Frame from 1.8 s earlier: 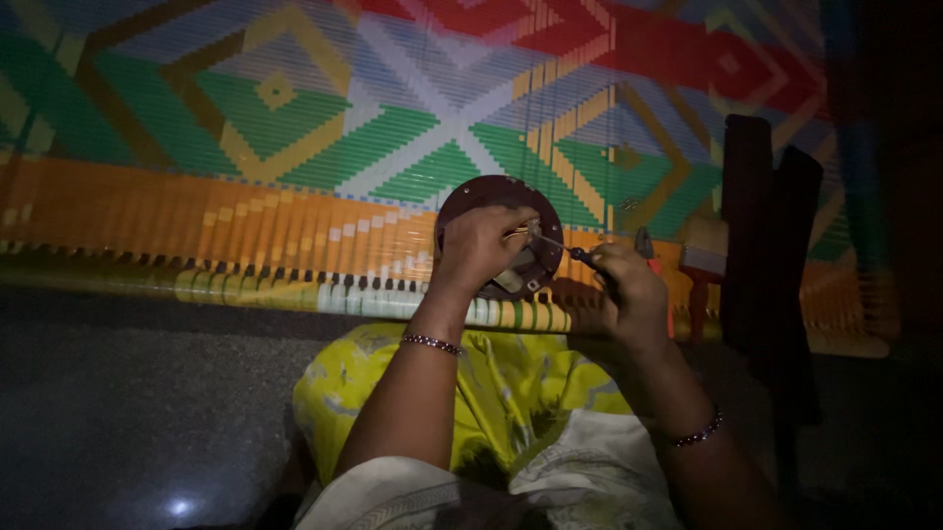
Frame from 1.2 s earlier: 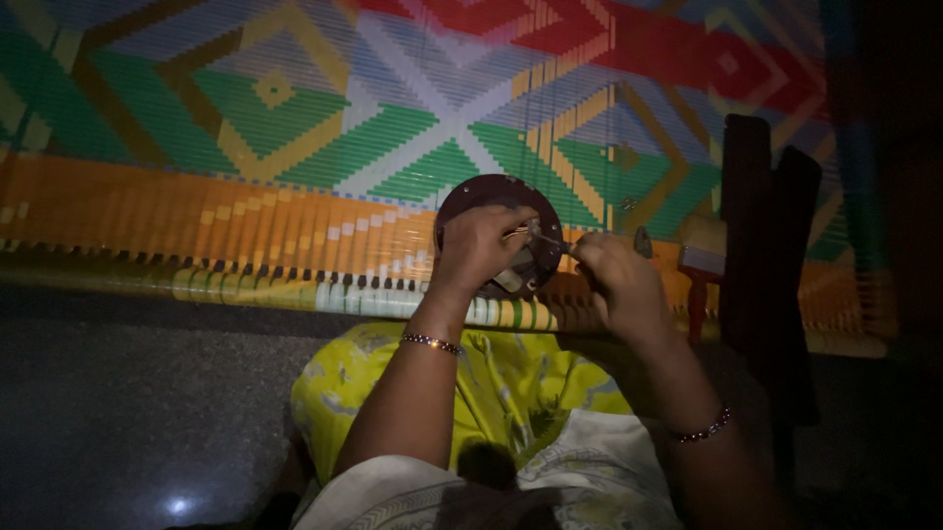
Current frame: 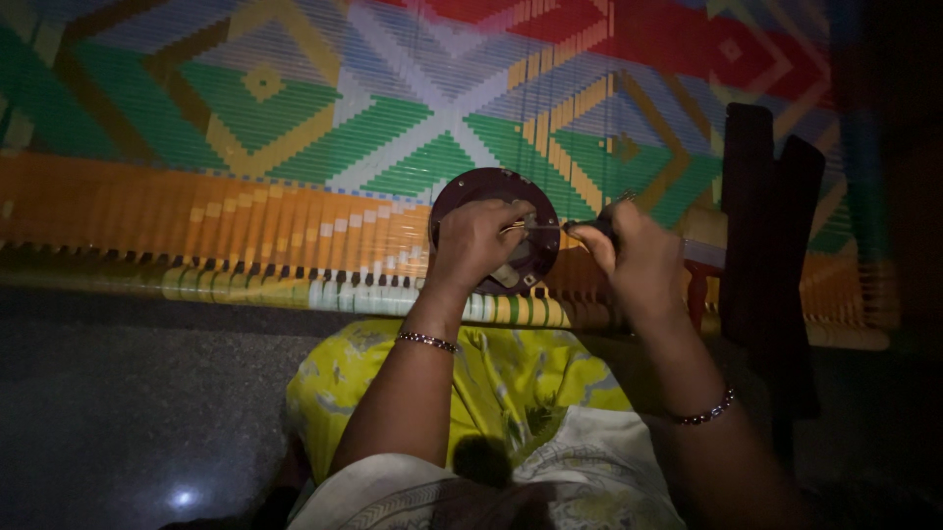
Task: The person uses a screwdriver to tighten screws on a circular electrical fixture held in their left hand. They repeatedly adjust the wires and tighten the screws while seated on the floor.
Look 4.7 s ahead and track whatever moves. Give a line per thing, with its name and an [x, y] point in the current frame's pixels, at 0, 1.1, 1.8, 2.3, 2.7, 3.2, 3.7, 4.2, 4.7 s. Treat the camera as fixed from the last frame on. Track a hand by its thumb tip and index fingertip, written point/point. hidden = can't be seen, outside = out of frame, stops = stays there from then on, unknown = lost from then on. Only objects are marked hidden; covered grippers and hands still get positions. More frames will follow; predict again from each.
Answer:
black-handled screwdriver: [581, 227] [583, 226] [618, 220] [567, 239] stops
left hand: [523, 229]/[531, 209] [529, 227]/[531, 207] [522, 232]/[531, 208] [527, 237]/[529, 184] [518, 240]/[506, 171] [512, 236]/[484, 184] [515, 232]/[494, 201] [516, 231]/[516, 206] [516, 232]/[519, 205]
right hand: [573, 231]/[613, 229] [586, 234]/[597, 219] [650, 196]/[653, 203] [545, 243]/[550, 213] [541, 237]/[545, 213] stops

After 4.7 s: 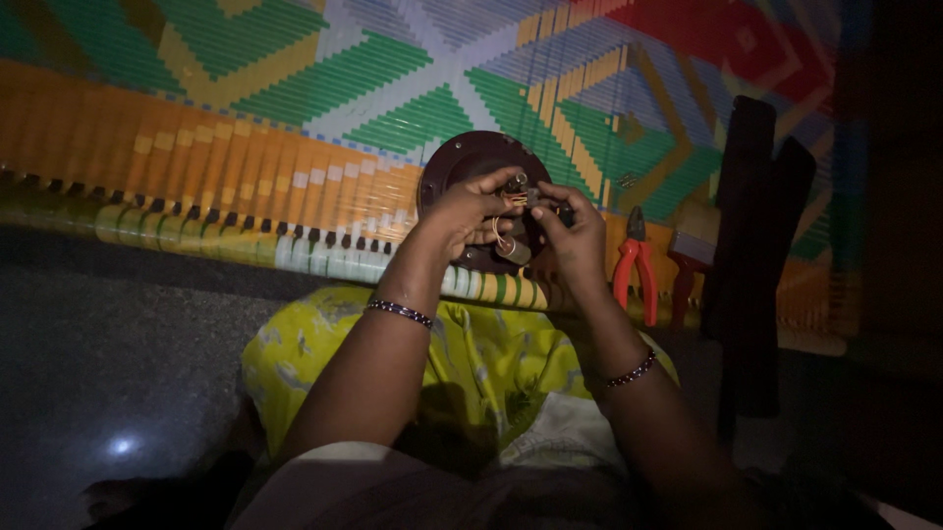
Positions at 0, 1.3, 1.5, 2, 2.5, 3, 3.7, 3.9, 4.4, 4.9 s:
black-handled screwdriver: [563, 215] [612, 205] [610, 205] [610, 205] [606, 207] [604, 205] [596, 198] stops
right hand: [534, 210]/[541, 183] [622, 206]/[636, 191] [620, 209]/[632, 193] [618, 207]/[635, 192] [616, 208]/[633, 193] [610, 210]/[628, 196] [611, 202]/[621, 172] [600, 197]/[619, 176] [604, 196]/[618, 156] [609, 208]/[627, 166]

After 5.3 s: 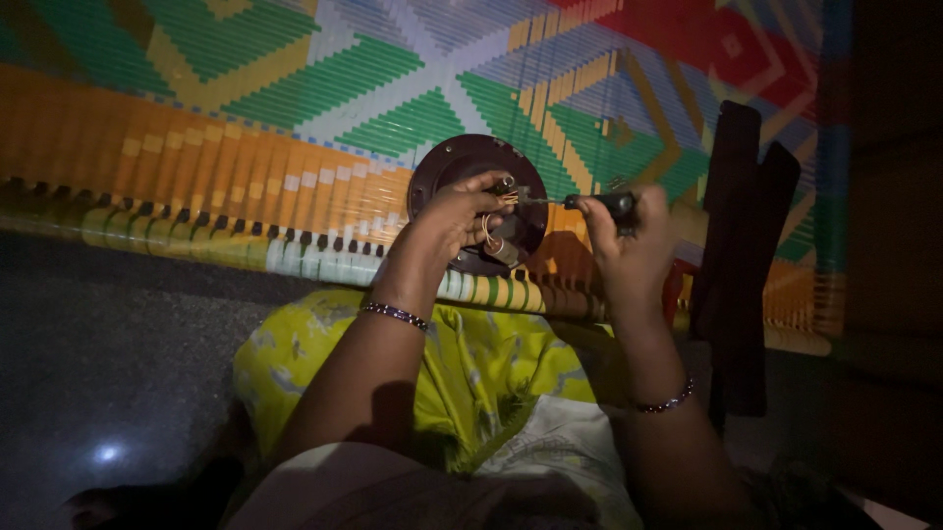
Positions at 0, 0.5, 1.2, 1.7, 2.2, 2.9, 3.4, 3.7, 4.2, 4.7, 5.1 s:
black-handled screwdriver: [589, 203] [606, 205] [599, 210] [593, 207] [586, 201] [594, 196] [589, 195] [576, 186] [579, 179] [586, 189] [594, 193]
left hand: [499, 202]/[505, 180] [498, 202]/[505, 180] [499, 204]/[505, 181] [495, 199]/[502, 176] [497, 202]/[504, 177] [497, 201]/[504, 174] [492, 200]/[500, 174] [490, 191]/[498, 167] [475, 198]/[475, 175] stops
right hand: [588, 201]/[612, 207] [629, 204]/[637, 190] [622, 211]/[625, 198] [614, 210]/[623, 192] [587, 209]/[605, 181] [586, 190]/[622, 172] [589, 192]/[619, 146] [575, 184]/[596, 157] [579, 185]/[589, 147] [569, 191]/[593, 183] [599, 187]/[612, 182]

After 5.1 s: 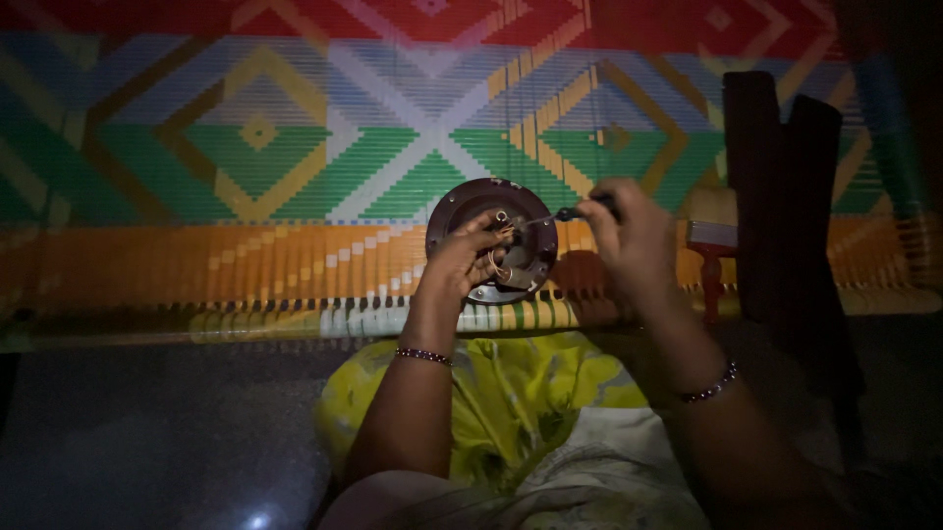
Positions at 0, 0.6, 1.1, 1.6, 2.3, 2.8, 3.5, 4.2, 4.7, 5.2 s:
black-handled screwdriver: [578, 212] [577, 220] [572, 223] [571, 225] [558, 225] [556, 215] [560, 216] [589, 225] [572, 231] [547, 226]
right hand: [579, 206]/[593, 197] [582, 212]/[593, 206] [588, 218]/[587, 217] [593, 230]/[584, 219] [574, 236]/[561, 215] [554, 215]/[564, 199] [546, 208]/[574, 195] [618, 234]/[606, 220] [549, 238]/[552, 203] [530, 235]/[535, 211]

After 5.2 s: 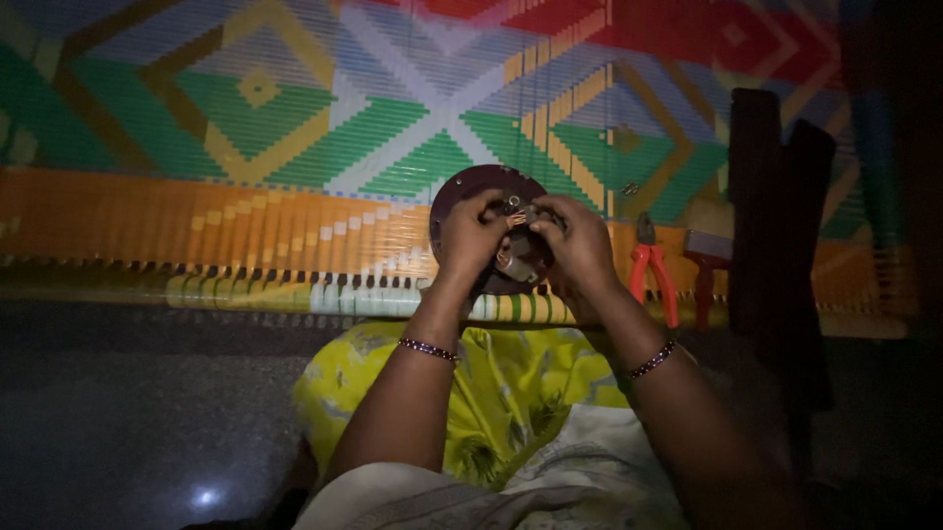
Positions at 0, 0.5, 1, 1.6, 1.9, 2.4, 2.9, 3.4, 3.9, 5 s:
black-handled screwdriver: [551, 218] [546, 217] hidden hidden hidden hidden hidden hidden [599, 215] [594, 205]
left hand: [510, 223]/[501, 196] [510, 222]/[517, 188] [515, 225]/[528, 194] [528, 230]/[525, 192] [527, 227]/[523, 198] [521, 231]/[525, 194] [527, 231]/[528, 197] [524, 225]/[523, 205] [525, 227]/[519, 185] [525, 224]/[519, 200]
right hand: [534, 226]/[540, 201] [529, 223]/[539, 200] [532, 222]/[539, 201] [532, 223]/[535, 201] [530, 222]/[535, 200] [530, 224]/[537, 201] [532, 222]/[538, 202] [556, 210]/[569, 178] [592, 227]/[612, 190] [578, 214]/[586, 197]

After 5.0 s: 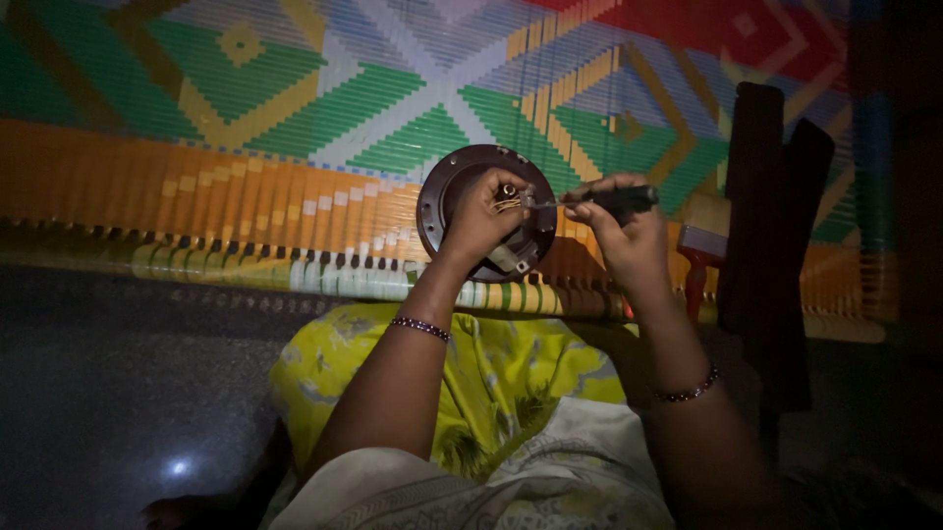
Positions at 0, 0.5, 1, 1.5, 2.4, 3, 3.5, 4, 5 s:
black-handled screwdriver: [604, 199] [596, 197] [595, 196] [589, 193] [562, 196] [581, 192] [619, 197] [602, 213] [580, 208]
right hand: [587, 207]/[597, 190] [582, 201]/[586, 185] [578, 200]/[584, 187] [572, 199]/[584, 185] [532, 207]/[561, 190] [551, 179]/[569, 178] [604, 200]/[618, 185] [589, 216]/[599, 200] [564, 212]/[574, 198]

